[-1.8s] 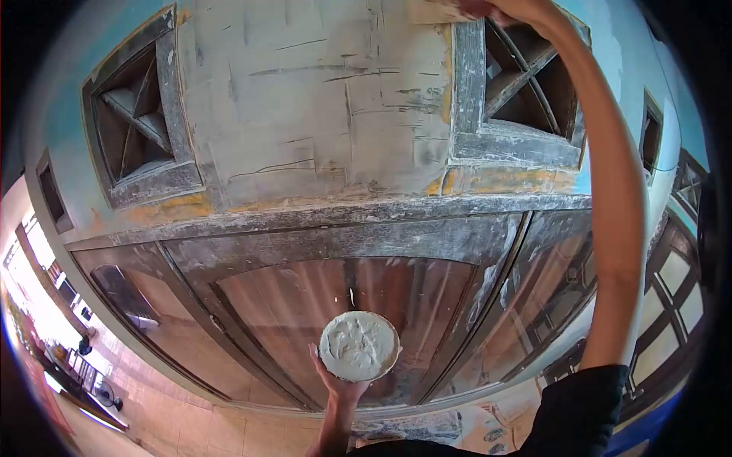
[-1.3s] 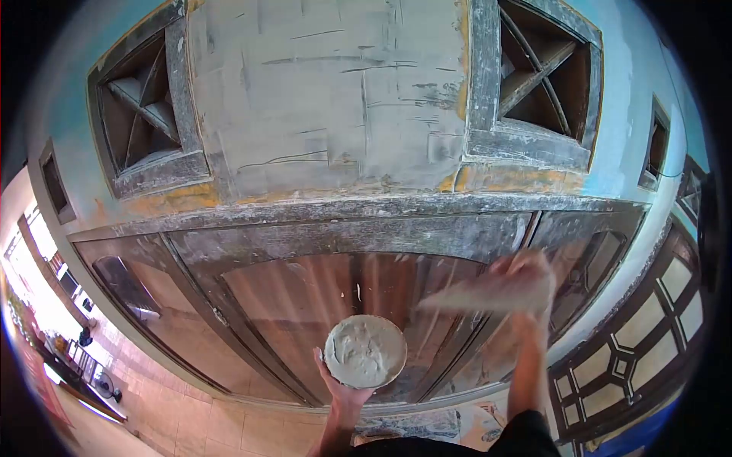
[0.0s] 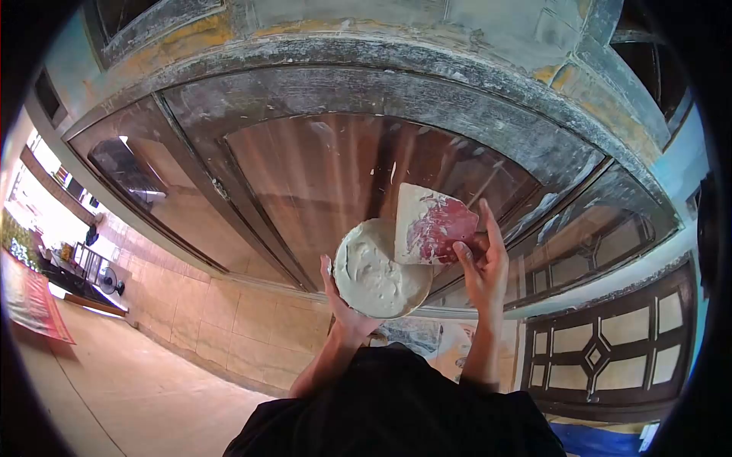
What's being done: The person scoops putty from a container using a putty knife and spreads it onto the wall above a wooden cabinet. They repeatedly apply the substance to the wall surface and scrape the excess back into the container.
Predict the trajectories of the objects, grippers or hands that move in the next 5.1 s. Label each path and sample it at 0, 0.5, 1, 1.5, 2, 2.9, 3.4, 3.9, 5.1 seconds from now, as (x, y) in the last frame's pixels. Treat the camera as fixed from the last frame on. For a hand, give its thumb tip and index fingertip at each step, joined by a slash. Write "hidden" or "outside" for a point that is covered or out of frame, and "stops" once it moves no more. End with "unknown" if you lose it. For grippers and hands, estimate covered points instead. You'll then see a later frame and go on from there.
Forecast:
red putty knife: (432, 226) (421, 239) (410, 229) (402, 240) (386, 245) (379, 241) (382, 238) (375, 248) (440, 217)
right hand: (459, 241)/(469, 212) (450, 245)/(454, 231) (429, 244)/(435, 234) (431, 244)/(436, 234) (415, 257)/(421, 249) (412, 251)/(416, 246) (407, 254)/(413, 249) (402, 266)/(410, 257) (456, 240)/(462, 237)

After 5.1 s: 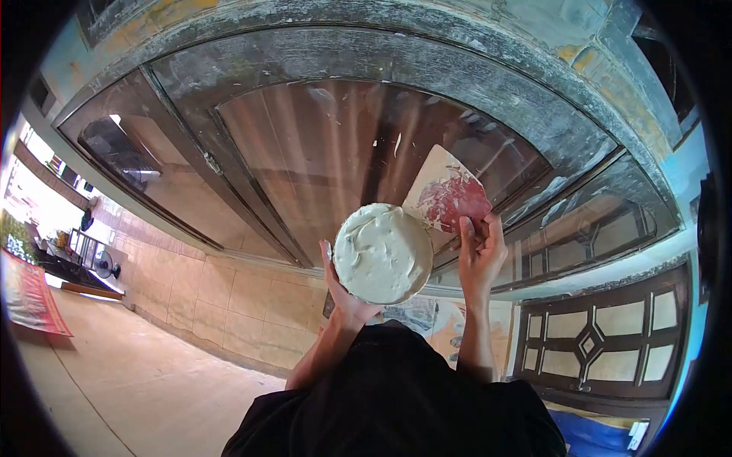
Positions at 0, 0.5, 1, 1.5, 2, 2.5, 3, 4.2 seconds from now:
red putty knife: (447, 193) (451, 196) (449, 195) (445, 195) (432, 198) (426, 204) (439, 208) (441, 214)
right hand: (463, 219)/(470, 216) (470, 224)/(476, 220) (466, 221)/(474, 217) (464, 222)/(470, 218) (451, 223)/(460, 219) (446, 229)/(455, 225) (456, 237)/(466, 233) (457, 244)/(467, 242)

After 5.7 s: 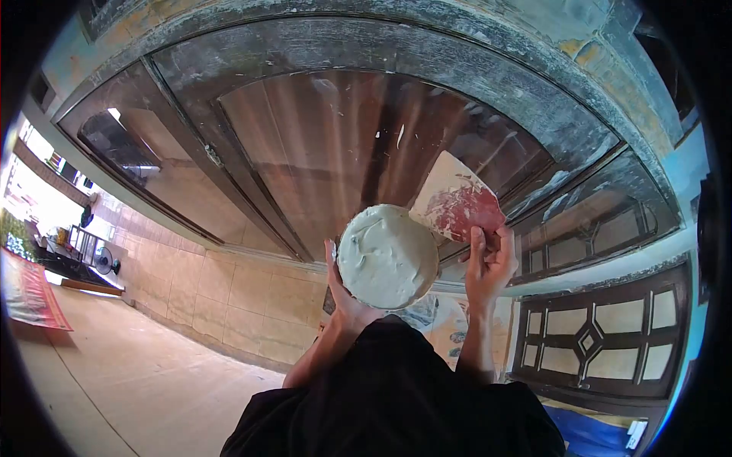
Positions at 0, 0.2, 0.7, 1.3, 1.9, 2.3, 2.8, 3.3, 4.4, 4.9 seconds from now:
round container of white putty: (388, 256) (388, 254) (389, 252) (390, 254) (376, 241) (373, 241) (375, 231) (374, 230) (368, 226) (368, 212)
red putty knife: (456, 201) (453, 198) (422, 224) (397, 222) (411, 221) (405, 227) (425, 202) (430, 210) (407, 226) (395, 203)
left hand: (325, 243)/(377, 224) (327, 241)/(375, 223) (331, 237)/(376, 217) (335, 235)/(381, 215) (324, 229)/(365, 209) (321, 227)/(363, 209) (319, 219)/(358, 201) (318, 218)/(361, 200) (310, 217)/(357, 192) (302, 205)/(352, 176)
right hand: (476, 229)/(480, 224) (473, 225)/(479, 217) (451, 234)/(454, 230) (430, 230)/(433, 222) (436, 213)/(442, 209) (419, 222)/(417, 222) (448, 216)/(448, 209) (455, 226)/(448, 225) (449, 222)/(438, 203) (435, 207)/(450, 194)

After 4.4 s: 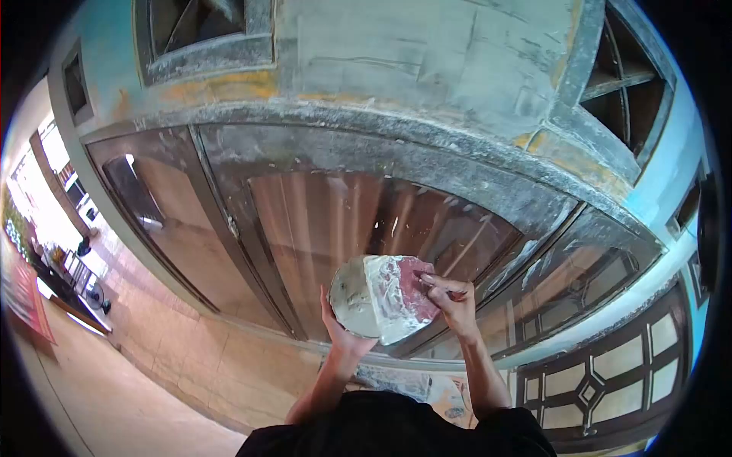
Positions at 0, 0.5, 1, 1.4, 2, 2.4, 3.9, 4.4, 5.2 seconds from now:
round container of white putty: (367, 297) (367, 286) (369, 284) (364, 284) (356, 286) (356, 279) (359, 282) (364, 280) (370, 284)
red putty knife: (399, 296) (390, 275) (398, 267) (400, 254) (391, 250) (395, 250) (508, 17) (552, 38) (548, 27)
left hand: (320, 288)/(360, 270) (316, 278)/(356, 257) (317, 274)/(358, 253) (315, 275)/(354, 253) (304, 276)/(347, 253) (302, 270)/(342, 247) (307, 273)/(346, 252) (313, 273)/(353, 254) (315, 274)/(358, 255)
right hand: (431, 291)/(423, 278) (420, 278)/(430, 268) (422, 275)/(433, 268) (420, 269)/(433, 261) (409, 263)/(402, 250) (417, 261)/(426, 248) (526, 22)/(542, 40) (566, 43)/(575, 56) (573, 38)/(577, 48)

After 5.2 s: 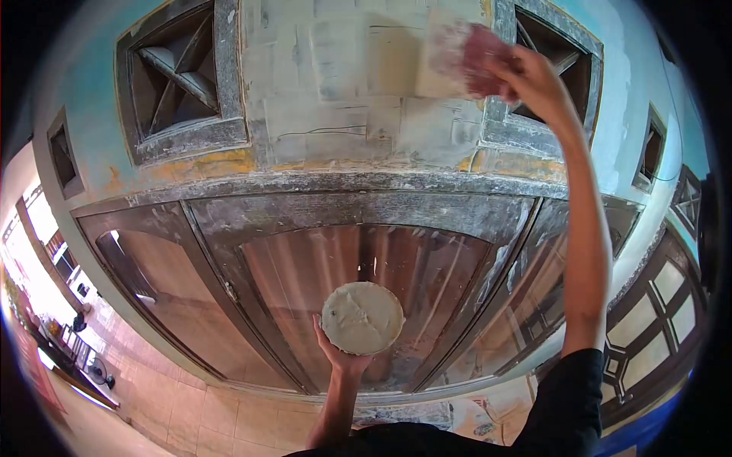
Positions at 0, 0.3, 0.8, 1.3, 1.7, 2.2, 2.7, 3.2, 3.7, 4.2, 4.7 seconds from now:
red putty knife: (463, 59) (334, 58) (386, 57) (468, 65) (389, 49) (340, 54) (479, 74) (507, 64) (489, 71) (423, 47) (448, 229)
right hand: (485, 63)/(492, 68) (351, 52)/(378, 53) (405, 54)/(420, 57) (476, 64)/(485, 70) (402, 47)/(424, 52) (368, 45)/(387, 48) (502, 76)/(505, 86) (519, 70)/(519, 73) (505, 75)/(512, 81) (439, 42)/(457, 49) (491, 233)/(488, 232)

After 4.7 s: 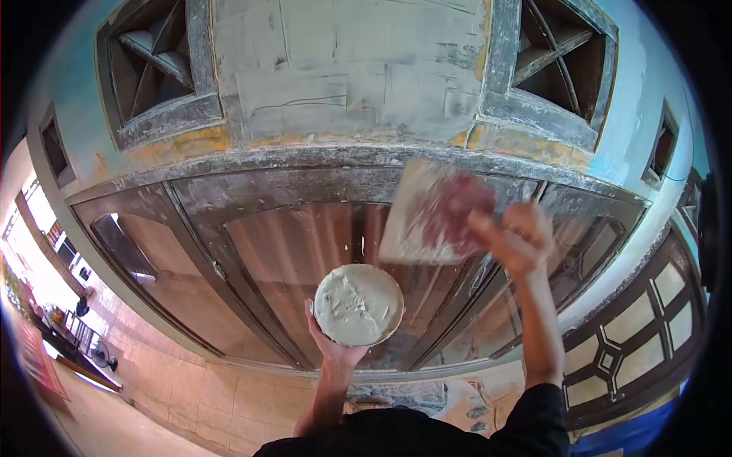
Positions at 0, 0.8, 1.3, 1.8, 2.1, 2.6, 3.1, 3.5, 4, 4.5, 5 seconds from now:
red putty knife: (436, 213) (392, 274) (417, 256) (411, 268) (414, 277) (411, 293) (447, 286) (398, 290) (394, 295) (397, 279) (394, 319)
right hand: (486, 219)/(481, 219) (425, 302)/(420, 280) (430, 282)/(443, 263) (422, 293)/(424, 283) (430, 296)/(430, 291) (434, 312)/(432, 306) (460, 305)/(460, 304) (414, 283)/(417, 282) (406, 288)/(406, 289) (416, 286)/(412, 281) (415, 315)/(405, 310)

